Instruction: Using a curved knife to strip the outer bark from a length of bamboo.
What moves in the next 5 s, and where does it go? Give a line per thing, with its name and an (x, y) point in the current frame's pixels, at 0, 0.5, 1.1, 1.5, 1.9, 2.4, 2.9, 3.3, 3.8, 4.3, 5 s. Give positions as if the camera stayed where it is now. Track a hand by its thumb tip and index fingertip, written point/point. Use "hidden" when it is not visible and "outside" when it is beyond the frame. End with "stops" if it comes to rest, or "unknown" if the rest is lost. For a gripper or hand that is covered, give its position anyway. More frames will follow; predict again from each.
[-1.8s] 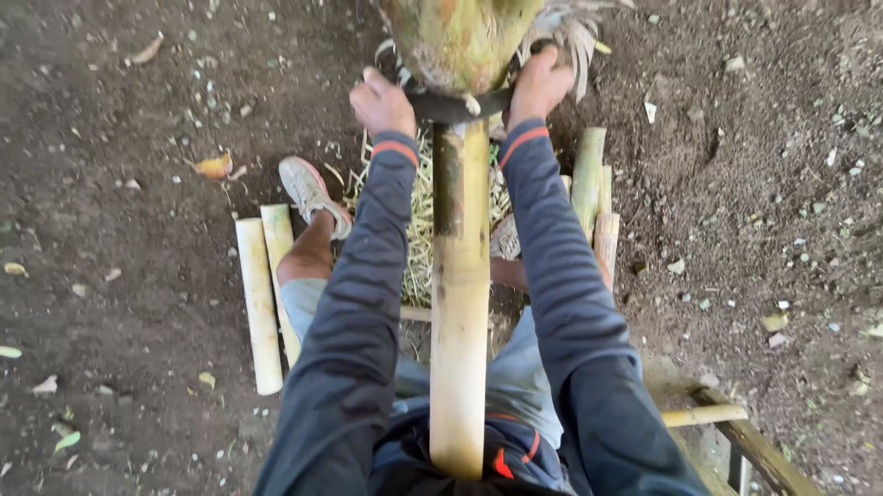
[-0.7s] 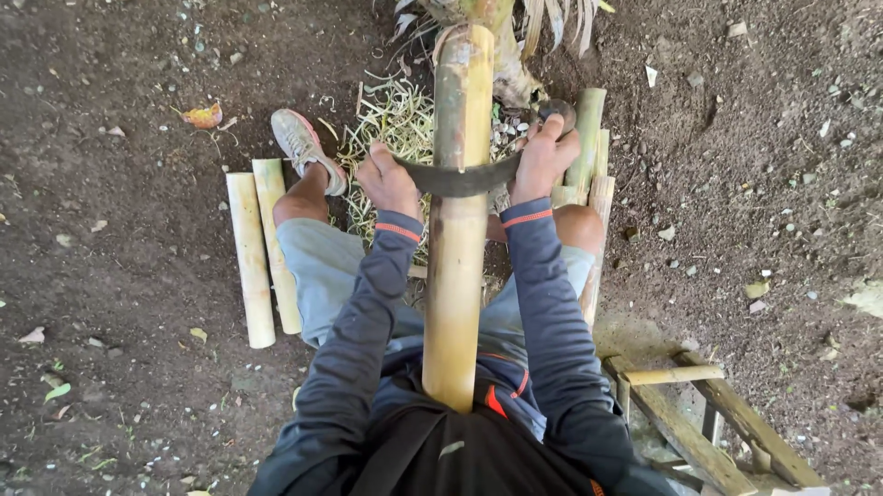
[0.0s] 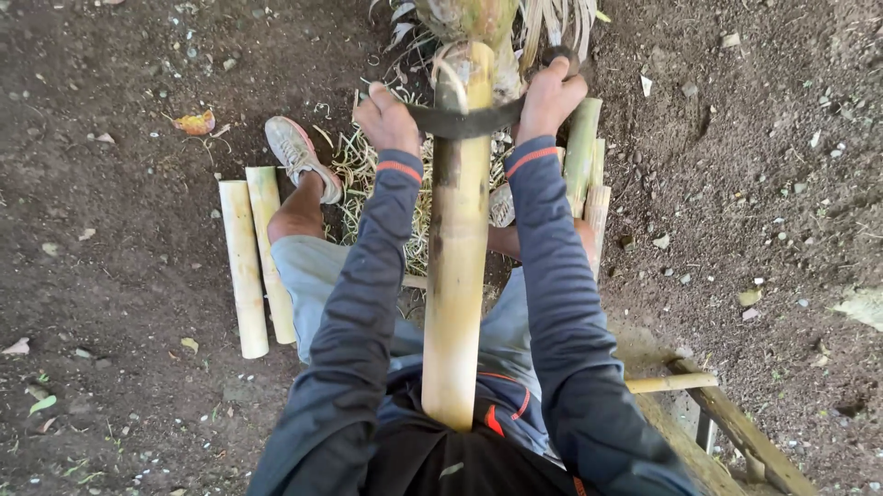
curved knife: (466, 124) (474, 54) (465, 219) (467, 136) (469, 234) (470, 153) (464, 223) (463, 184) (471, 107) (476, 55) (478, 80)
left hand: (372, 83)/(393, 107) (376, 18)/(390, 39) (377, 178)/(392, 208) (372, 94)/(393, 127) (392, 189)/(402, 215) (379, 95)/(392, 123) (373, 192)/(391, 218) (366, 152)/(386, 175) (371, 70)/(395, 95) (369, 14)/(392, 43) (377, 24)/(403, 58)
right hand: (565, 54)/(554, 65) outside/(558, 14) (553, 148)/(542, 150) (564, 66)/(553, 74) (554, 174)/(539, 175) (572, 94)/(556, 99) (551, 151)/(548, 155) (555, 100)/(549, 104) (574, 29)/(572, 33) outside/(571, 15) (579, 25)/(575, 30)

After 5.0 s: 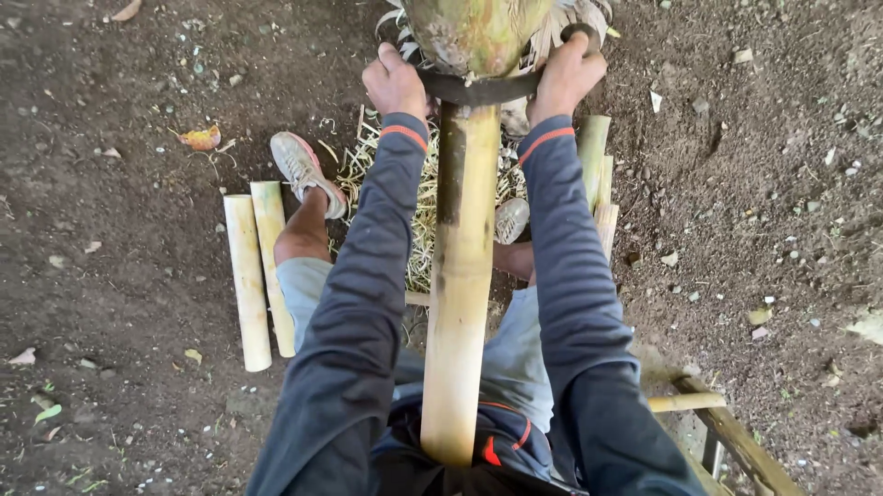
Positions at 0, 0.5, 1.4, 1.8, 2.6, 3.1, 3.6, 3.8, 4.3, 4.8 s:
curved knife: (479, 92) (476, 97) (476, 144) (479, 90) (477, 224) (479, 230) (470, 244) (470, 232) (466, 139) (467, 247)
long partly peeled bamboo length: (462, 276) (462, 276) (462, 276) (462, 276) (482, 289) (481, 289) (475, 281) stops
left hand: (377, 37)/(403, 71) (380, 45)/(402, 75) (386, 78)/(399, 106) (380, 49)/(399, 82) (478, 304)/(472, 282) (471, 300)/(453, 270) (386, 207)/(409, 232) (384, 197)/(405, 228) (378, 92)/(397, 121) (378, 210)/(394, 242)
right hand: (581, 39)/(577, 43) (575, 42)/(564, 52) (563, 99)/(554, 101) (585, 28)/(575, 35) (549, 170)/(541, 170) (555, 168)/(546, 173) (551, 175)/(541, 181) (551, 163)/(540, 166) (553, 82)/(544, 91) (552, 177)/(540, 181)

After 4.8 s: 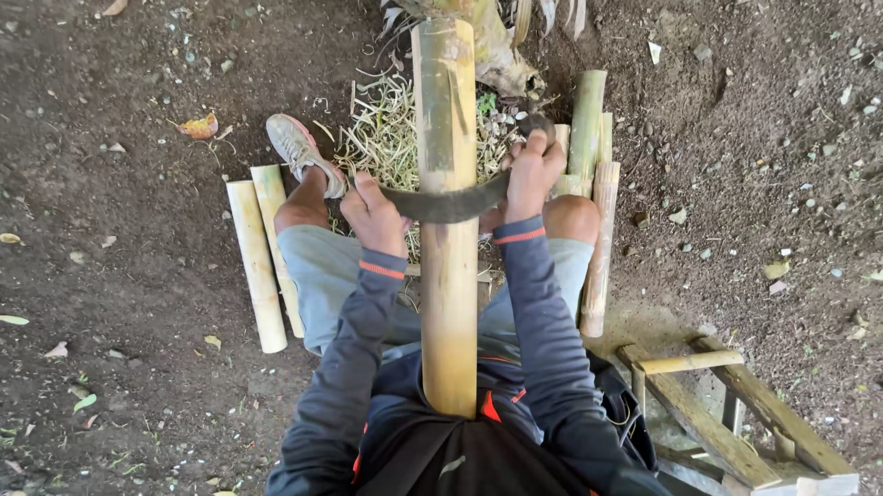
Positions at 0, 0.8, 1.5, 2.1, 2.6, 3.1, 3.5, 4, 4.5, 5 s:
curved knife: (457, 207) (459, 212) (463, 225) (466, 91) (464, 49) (471, 48) (470, 180) (469, 111) (469, 57) (471, 27)
left hand: (362, 174)/(382, 206) (368, 175)/(392, 200) (373, 193)/(393, 218) (363, 54)/(386, 80) (362, 10)/(380, 40) (369, 14)/(379, 32) (377, 148)/(395, 174) (370, 74)/(390, 98) (366, 15)/(386, 48) outside/(386, 16)
right hand: (540, 129)/(529, 135) (554, 134)/(548, 133) (554, 143)/(546, 146) (574, 7)/(570, 16) outside outside (559, 102)/(551, 105) (567, 31)/(558, 39) outside outside

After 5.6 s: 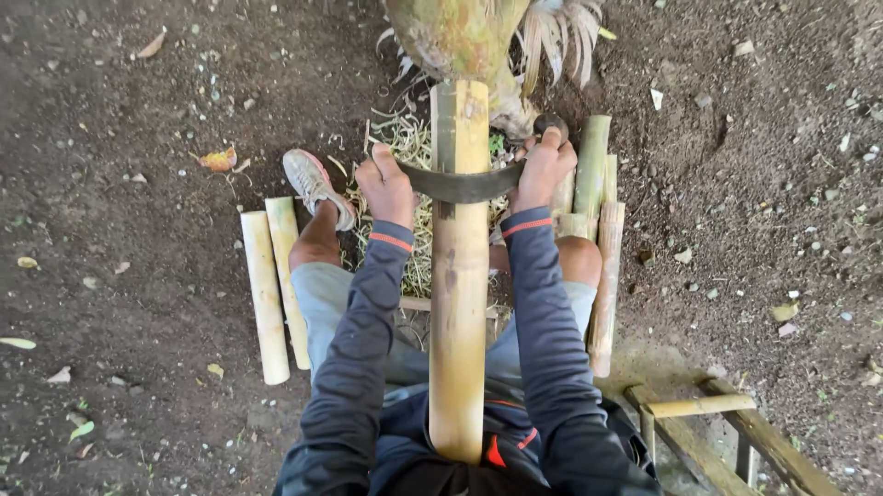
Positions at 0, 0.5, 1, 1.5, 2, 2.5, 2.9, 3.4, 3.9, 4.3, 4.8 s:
curved knife: (465, 187) (460, 101) (466, 164) (462, 93) (462, 157) (460, 89) (462, 190) (465, 157) (472, 66) (474, 192) (476, 212)
left hand: (376, 146)/(394, 173) (364, 49)/(381, 80) (379, 122)/(392, 154) (373, 47)/(384, 78) (378, 108)/(391, 137) (365, 43)/(383, 75) (366, 172)/(382, 186) (372, 139)/(387, 158) (370, 42)/(386, 60) (384, 173)/(396, 186) (388, 184)/(403, 207)
right hand: (555, 125)/(545, 125) (543, 34)/(533, 45) (550, 109)/(540, 110) (545, 45)/(537, 43) (541, 102)/(529, 103) (543, 28)/(540, 34) (545, 102)/(541, 105) (553, 70)/(549, 72) (566, 2)/(568, 11) (557, 113)/(552, 115) (562, 130)/(562, 129)

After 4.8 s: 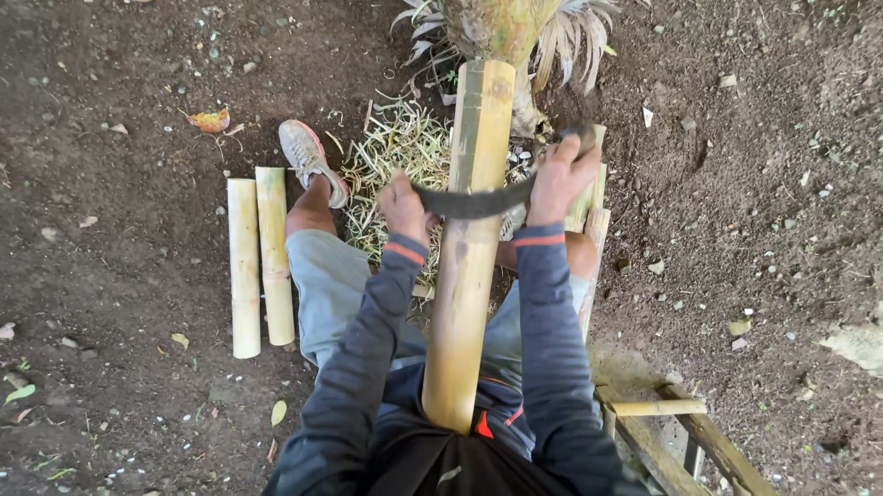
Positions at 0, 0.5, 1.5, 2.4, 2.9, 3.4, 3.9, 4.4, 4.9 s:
curved knife: (481, 205) (482, 210) (484, 155) (482, 219) (496, 204) (487, 214) (471, 209) (461, 192) (465, 154)
long partly peeled bamboo length: (466, 248) (466, 248) (466, 248) (466, 248) (470, 240) (466, 234) (451, 236) stops
left hand: (396, 168)/(409, 193) (395, 175)/(407, 202) (393, 109)/(408, 133) (394, 181)/(412, 215) (457, 275)/(471, 266) (475, 261)/(471, 250) (408, 164)/(416, 185) (375, 142)/(386, 171) (384, 91)/(393, 119)
right hand: (573, 136)/(571, 135) (574, 141)/(575, 139) (586, 94)/(582, 91) (575, 146)/(569, 139) (584, 181)/(568, 181) (562, 179)/(551, 179) (554, 162)/(547, 164) (537, 141)/(526, 142) (542, 104)/(531, 110)

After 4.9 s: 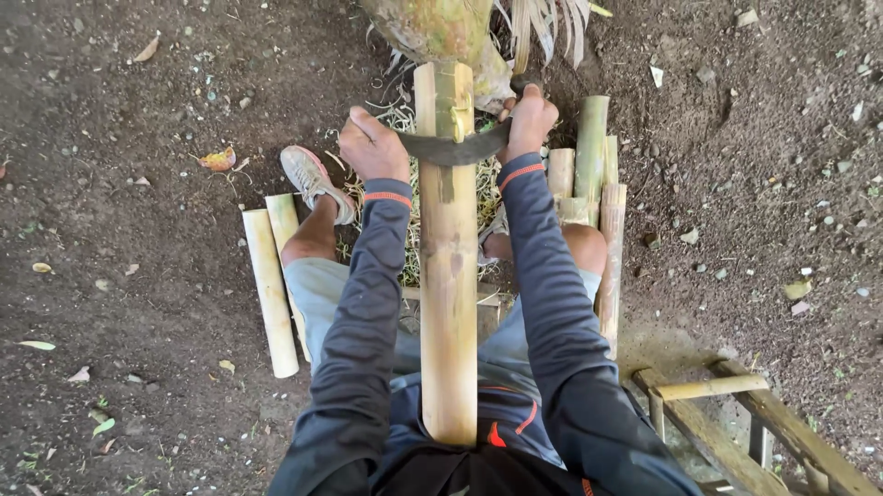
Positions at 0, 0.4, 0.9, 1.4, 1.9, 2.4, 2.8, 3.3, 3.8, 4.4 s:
curved knife: (454, 152) (453, 93) (453, 56) (457, 164) (462, 133) (463, 202) (463, 221) (466, 94) (466, 37) (461, 181)
left hand: (355, 105)/(372, 130) (354, 41)/(373, 70) (354, 7)/(376, 41) (368, 117)/(380, 146) (367, 90)/(383, 118) (369, 168)/(383, 194) (369, 186)/(384, 215) (367, 44)/(383, 73) outside/(385, 26) (370, 148)/(386, 173)
right hand: (533, 83)/(523, 91) (534, 31)/(525, 35) outside/(526, 3) (541, 110)/(531, 112) (550, 67)/(537, 69) (546, 129)/(538, 140) (547, 141)/(539, 148) (559, 26)/(557, 35) outside (546, 108)/(540, 116)

